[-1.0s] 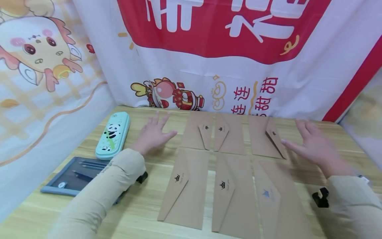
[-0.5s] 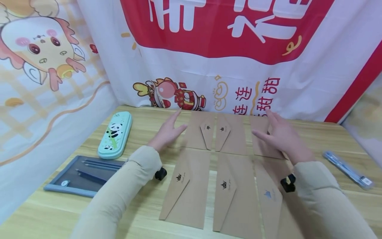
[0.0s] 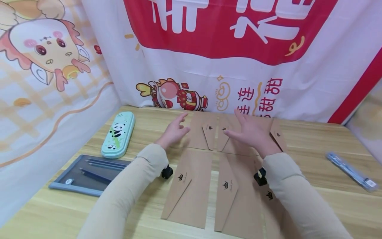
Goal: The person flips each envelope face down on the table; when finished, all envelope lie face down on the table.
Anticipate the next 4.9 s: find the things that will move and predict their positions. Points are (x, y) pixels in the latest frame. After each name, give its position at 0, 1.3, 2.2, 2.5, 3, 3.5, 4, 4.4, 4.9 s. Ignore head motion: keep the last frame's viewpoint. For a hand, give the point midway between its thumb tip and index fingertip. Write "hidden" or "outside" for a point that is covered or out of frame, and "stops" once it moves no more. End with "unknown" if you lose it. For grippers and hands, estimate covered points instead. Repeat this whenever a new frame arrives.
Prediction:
brown paper envelope: (201, 131) (201, 131) (198, 130) (195, 127) (194, 124) (202, 125) (204, 127) (204, 124) (206, 118)
left hand: (186, 119) (186, 128) (184, 127) (180, 125) (181, 119) (200, 113) (203, 113) (202, 114) (203, 109)
right hand: (227, 120) (206, 134) (206, 135) (201, 136) (199, 137) (198, 138) (198, 127) (199, 129) (208, 126)

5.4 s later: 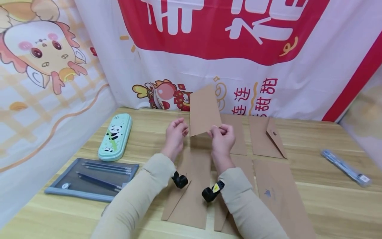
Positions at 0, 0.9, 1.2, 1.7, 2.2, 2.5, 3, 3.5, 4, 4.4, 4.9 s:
brown paper envelope: (205, 112) (197, 118) (198, 125) (195, 129) stops
brown paper envelope: (236, 135) (236, 135) (236, 135) (236, 135) (236, 135) (236, 135) (236, 135) (236, 135) (229, 132) (224, 131) (210, 127)
left hand: (184, 122) (182, 131) (182, 135) (179, 139) (183, 133) (200, 127) (216, 134) (215, 139) (215, 138) (214, 135) (205, 128)
right hand: (212, 127) (208, 133) (206, 139) (203, 145) (211, 133) (220, 128) (241, 134) (240, 141) (239, 142) (235, 141) (220, 140)

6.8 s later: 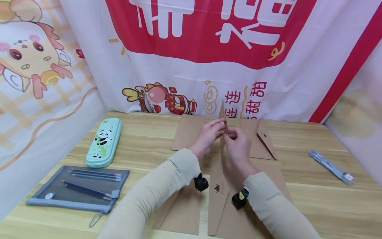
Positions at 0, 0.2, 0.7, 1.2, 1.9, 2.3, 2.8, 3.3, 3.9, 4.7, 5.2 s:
brown paper envelope: (223, 119) (220, 118) (227, 113) (227, 115) (224, 133) (223, 134) (224, 138) (222, 134) stops
brown paper envelope: (260, 139) (260, 139) (260, 139) (260, 139) (260, 139) (260, 139) (260, 139) (260, 139) (260, 139) (259, 136) (253, 135)
left hand: (221, 121) (220, 122) (208, 128) (210, 132) (208, 143) (206, 146) (206, 149) (221, 138) (241, 145) (244, 147) (239, 143)
right hand: (223, 133) (230, 130) (237, 132) (235, 132) (234, 144) (232, 146) (236, 146) (260, 136) (273, 146) (272, 148) (263, 149)

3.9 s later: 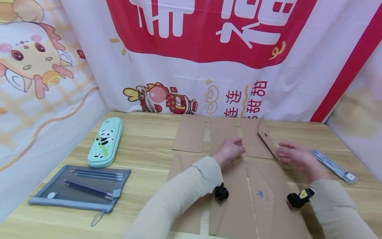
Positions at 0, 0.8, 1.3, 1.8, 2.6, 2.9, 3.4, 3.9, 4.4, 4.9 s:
brown paper envelope: (258, 138) (259, 137) (253, 135) (249, 132) (256, 125) (257, 126) (258, 126) (263, 123) (266, 121) (264, 124)
left hand: (242, 144) (245, 147) (240, 142) (242, 135) (261, 132) (263, 128) (262, 125) (249, 134) (248, 140) (249, 141)
right hand: (274, 146) (273, 147) (264, 149) (256, 150) (256, 148) (260, 136) (263, 135) (277, 134) (282, 137) (279, 138)

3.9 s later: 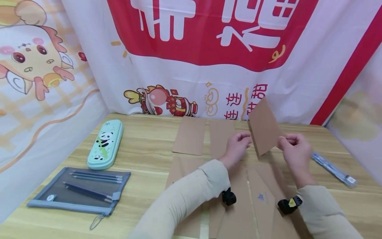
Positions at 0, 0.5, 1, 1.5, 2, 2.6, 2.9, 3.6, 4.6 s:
brown paper envelope: (263, 126) (266, 124) (265, 127) (262, 139) (262, 140) (260, 142) stops
left hand: (249, 136) (249, 143) (249, 144) (248, 151) (249, 152) (244, 147) (238, 145) (194, 158) (165, 180)
right hand: (277, 137) (283, 140) (279, 141) (278, 150) (277, 154) (279, 153) (274, 149) (231, 163) (200, 180)

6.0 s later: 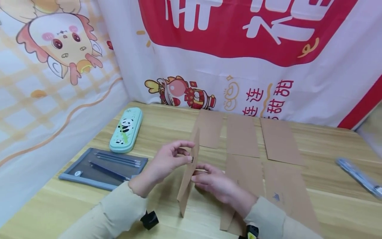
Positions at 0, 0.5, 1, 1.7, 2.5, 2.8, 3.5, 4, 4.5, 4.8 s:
brown paper envelope: (189, 171) (193, 172) (190, 170) (197, 164) (205, 156) (200, 161) (194, 180) stops
left hand: (190, 151) (194, 152) (187, 146) (190, 147) (186, 159) (181, 159) (176, 174) (174, 178) (178, 170) (194, 165)
right hand: (190, 172) (194, 162) (184, 161) (203, 157) (217, 156) (214, 161) (208, 182) (205, 184) (210, 178) (231, 170)

